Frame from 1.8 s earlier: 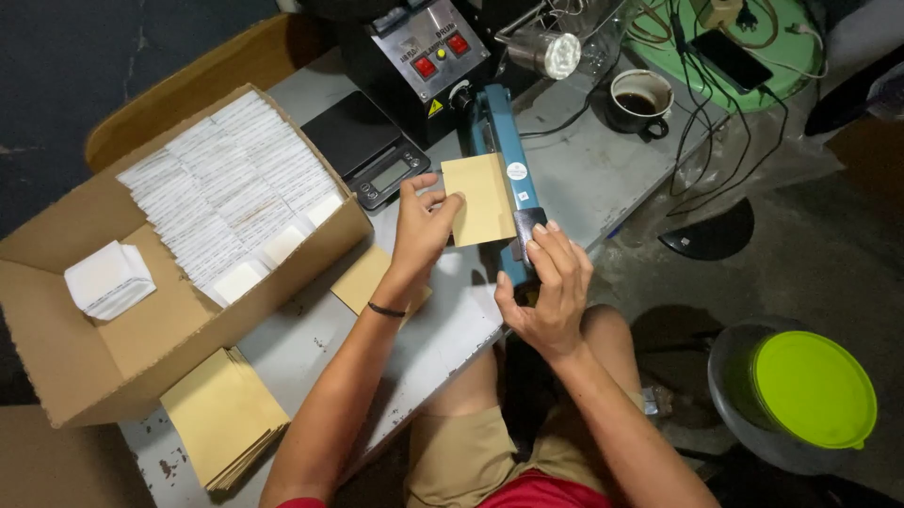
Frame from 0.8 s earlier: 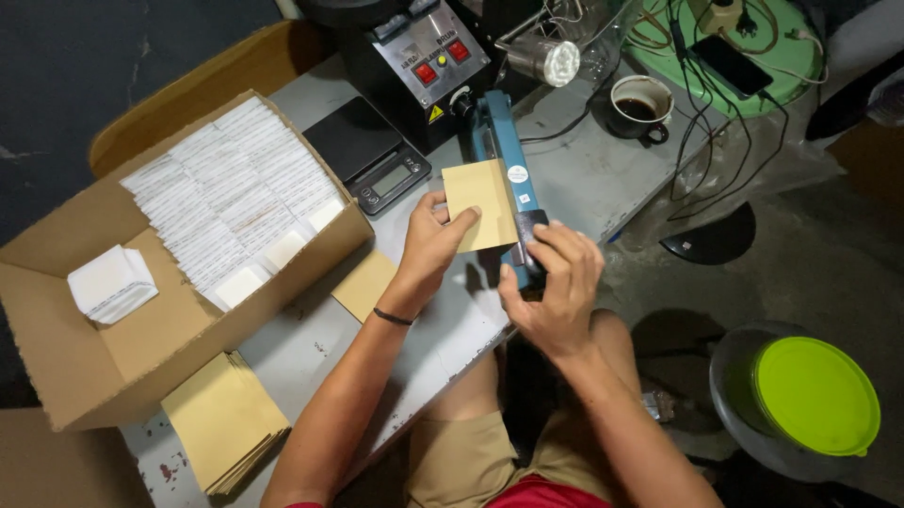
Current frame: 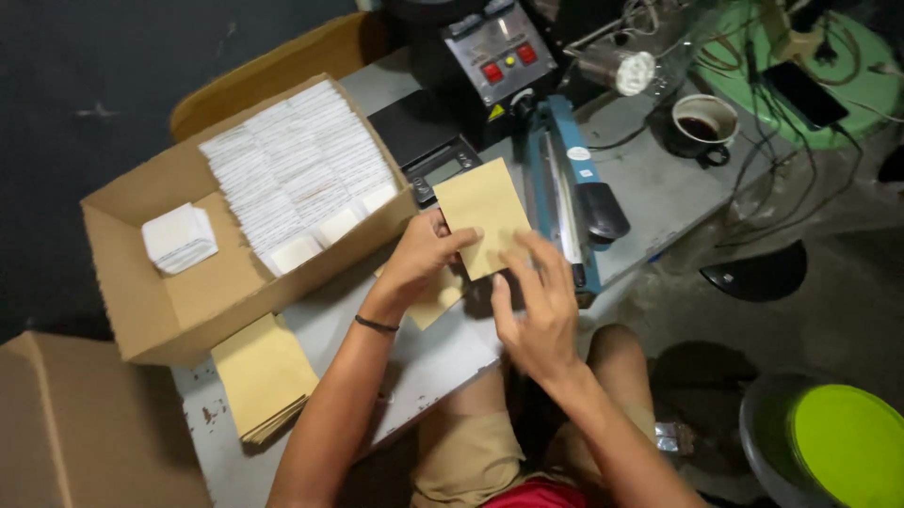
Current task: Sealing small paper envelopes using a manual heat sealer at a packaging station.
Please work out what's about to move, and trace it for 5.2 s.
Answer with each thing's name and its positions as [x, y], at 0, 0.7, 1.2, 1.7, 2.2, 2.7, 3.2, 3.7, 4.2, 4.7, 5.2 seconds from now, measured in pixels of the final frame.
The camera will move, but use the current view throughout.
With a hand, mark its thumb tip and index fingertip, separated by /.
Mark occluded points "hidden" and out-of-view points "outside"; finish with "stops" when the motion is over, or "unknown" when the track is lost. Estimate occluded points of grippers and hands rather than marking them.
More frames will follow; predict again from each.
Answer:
tan paper envelope: [484, 219] [422, 285] [399, 282] [401, 277] [418, 286] [421, 284] [431, 270] [403, 260] [419, 254] [316, 344] [227, 387]
left hand: [482, 236]/[478, 228] [415, 260]/[410, 244] [390, 250]/[390, 246] [376, 244]/[380, 243] [409, 267]/[411, 260] [400, 262]/[401, 260] [381, 249]/[382, 251] [354, 234]/[362, 246] [387, 254]/[386, 259] [276, 356]/[279, 366] [185, 402]/[198, 417]
right hand: [497, 273]/[502, 256] [423, 256]/[417, 252] [422, 257]/[420, 258] [451, 248]/[445, 252] [444, 235]/[441, 246] [445, 222]/[441, 239] [472, 223]/[468, 238] [448, 265]/[442, 264] [444, 263]/[441, 263] [355, 324]/[358, 317] [265, 367]/[279, 352]

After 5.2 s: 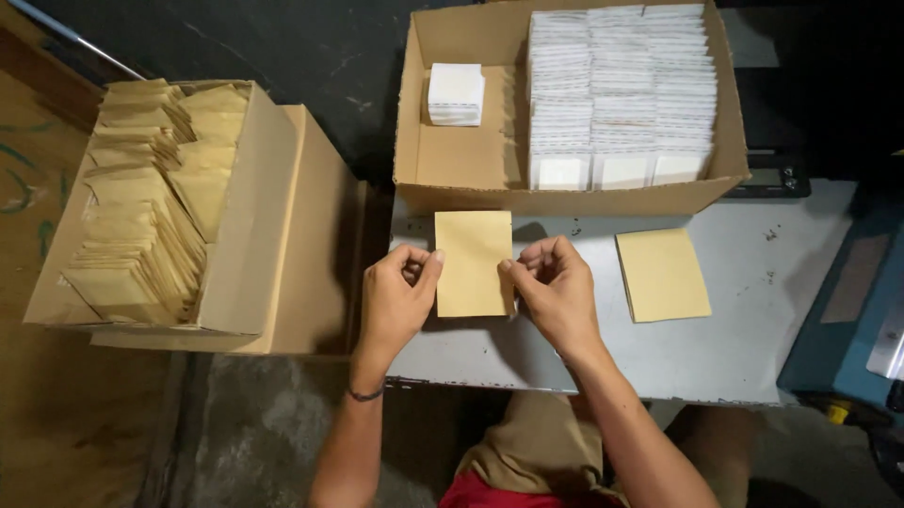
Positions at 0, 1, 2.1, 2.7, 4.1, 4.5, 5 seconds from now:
tan paper envelope: [662, 274] [662, 274] [662, 274] [675, 273] [709, 265] [719, 272] [745, 271]
left hand: [437, 254]/[434, 271] [423, 272]/[424, 279] [450, 279]/[448, 269] [654, 283]/[665, 257] [672, 253]/[672, 233] [689, 242]/[685, 227] [728, 261]/[714, 267]
right hand: [506, 266]/[522, 260] [505, 267]/[510, 273] [511, 278]/[513, 278] [671, 279]/[716, 259] [719, 297]/[761, 288] [735, 313]/[737, 309] [818, 312]/[797, 311]

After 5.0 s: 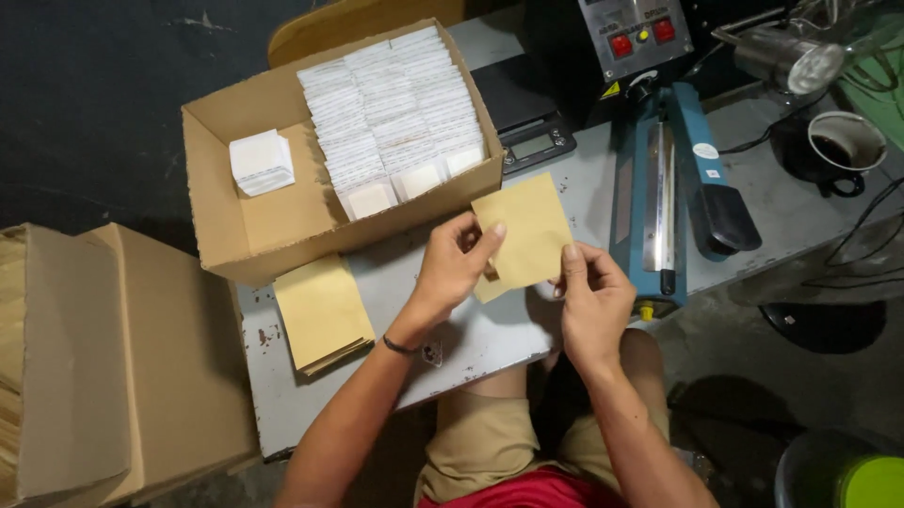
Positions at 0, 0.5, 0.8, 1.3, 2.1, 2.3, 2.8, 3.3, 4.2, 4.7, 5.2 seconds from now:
tan paper envelope: [524, 231] [534, 217] [546, 214] [563, 195] [631, 192] [630, 194] [634, 194] [634, 194] [632, 193] [628, 194] [638, 191]
blue heat sealer arm with black handle: [712, 171] [712, 171] [712, 171] [712, 171] [712, 171] [712, 171] [712, 171] [712, 171] [706, 174] [694, 182] [695, 182]
left hand: [501, 230]/[499, 238] [506, 202]/[504, 219] [518, 206]/[519, 220] [535, 183]/[537, 198] [600, 168]/[601, 182] [598, 168]/[599, 182] [605, 167]/[607, 181] [601, 168]/[602, 181] [604, 168]/[604, 181] [602, 170]/[602, 183] [611, 159]/[611, 165]
right hand: [571, 246]/[561, 251] [583, 254]/[574, 266] [599, 249]/[586, 261] [634, 258]/[625, 276] [621, 271]/[694, 244] [621, 273]/[691, 245] [622, 271]/[687, 252] [628, 280]/[689, 259] [659, 273]/[712, 230] [650, 278]/[694, 252] [651, 273]/[693, 253]

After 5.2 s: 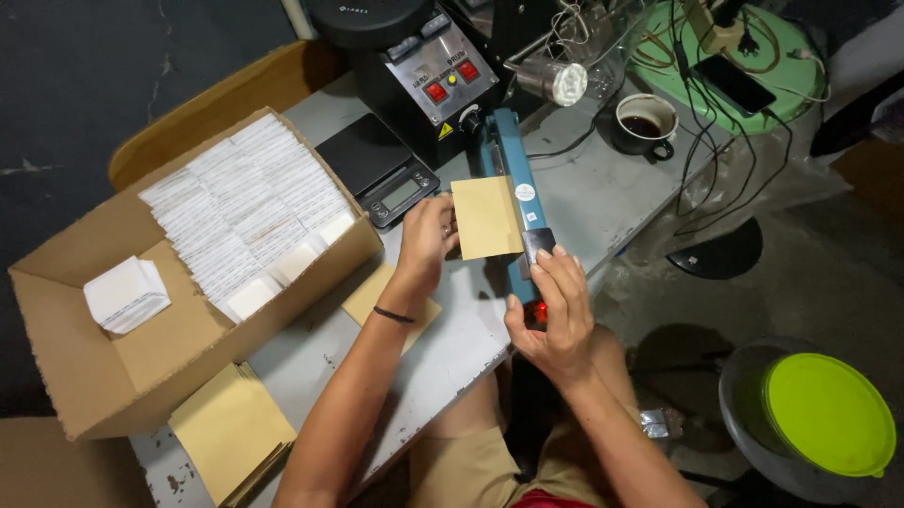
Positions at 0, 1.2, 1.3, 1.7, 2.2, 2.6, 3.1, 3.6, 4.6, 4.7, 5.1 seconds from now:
tan paper envelope: [487, 216] [487, 216] [487, 216] [489, 218] [489, 221] [468, 227] [412, 274] [380, 340] [366, 331] [368, 333] [355, 328]
blue heat sealer arm with black handle: [525, 198] [526, 197] [526, 197] [527, 198] [528, 193] [536, 181] stops
left hand: [453, 196]/[458, 200] [437, 193]/[439, 198] [441, 194]/[444, 198] [453, 192]/[458, 200] [474, 212]/[476, 218] [456, 220]/[450, 227] [396, 272]/[391, 275] [371, 295]/[371, 290] [333, 295]/[338, 296] [333, 297]/[337, 295] [313, 296]/[320, 295]
right hand: [510, 293]/[531, 266] [509, 290]/[532, 265] [509, 290]/[532, 265] [510, 290]/[532, 267] [510, 284]/[534, 258] [517, 283]/[555, 241] [426, 287]/[454, 238] [377, 302]/[373, 303] [406, 301]/[405, 313] [413, 299]/[409, 314] [360, 387]/[376, 346]

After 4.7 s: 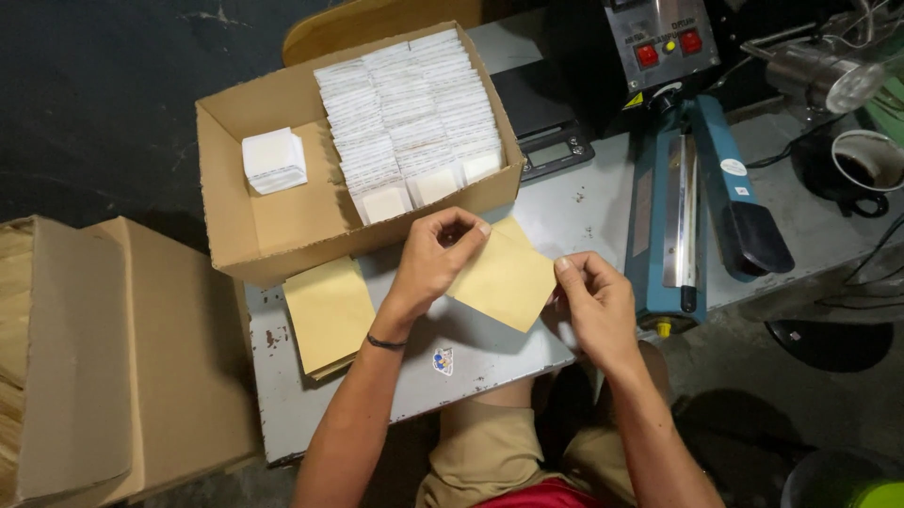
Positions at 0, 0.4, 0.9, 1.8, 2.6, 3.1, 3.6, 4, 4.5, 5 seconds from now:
tan paper envelope: [503, 277] [496, 266] [457, 283] [330, 311] [332, 306] [333, 303] [331, 310] stops
tan paper envelope: [510, 231] [510, 231] [510, 231] [510, 231] [510, 231] [510, 231] [510, 231] [501, 263] [501, 256] [510, 259]
left hand: [488, 230]/[490, 229] [472, 222]/[476, 223] [386, 275]/[395, 257] [278, 312]/[273, 328] [289, 320]/[289, 309] [298, 320]/[296, 309] [433, 305]/[434, 286] [481, 287]/[462, 252] [486, 279]/[462, 231] [473, 252]/[469, 252]
right hand: [561, 261]/[550, 274] [493, 324]/[531, 292] [481, 282]/[485, 279] [342, 318]/[357, 305] [349, 318]/[339, 305] [350, 319]/[350, 306] [459, 281]/[462, 282] [498, 278]/[541, 236] [500, 274]/[530, 237] [551, 254]/[552, 241]

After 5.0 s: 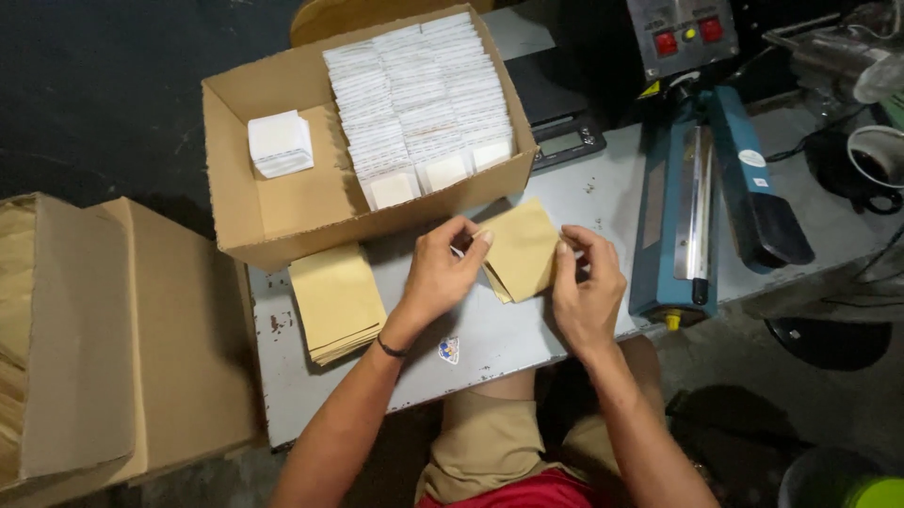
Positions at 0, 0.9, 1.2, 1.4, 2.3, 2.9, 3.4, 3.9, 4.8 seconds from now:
tan paper envelope: [521, 250] [576, 244] [564, 237] [550, 233] [558, 225] [611, 203] [665, 200] [674, 202] [678, 202]
left hand: [486, 240]/[482, 241] [491, 206]/[494, 221] [557, 250]/[547, 256] [548, 252]/[535, 258] [525, 227]/[524, 243] [581, 194]/[577, 210] [638, 176]/[632, 194] [645, 183]/[639, 199] [651, 183]/[645, 197]
right hand: [566, 244]/[568, 232] [607, 256]/[607, 256] [592, 255]/[596, 262] [574, 262]/[579, 270] [610, 254]/[599, 274] [686, 279]/[688, 295] [676, 283]/[743, 251] [674, 281]/[751, 236] [726, 287]/[884, 234]

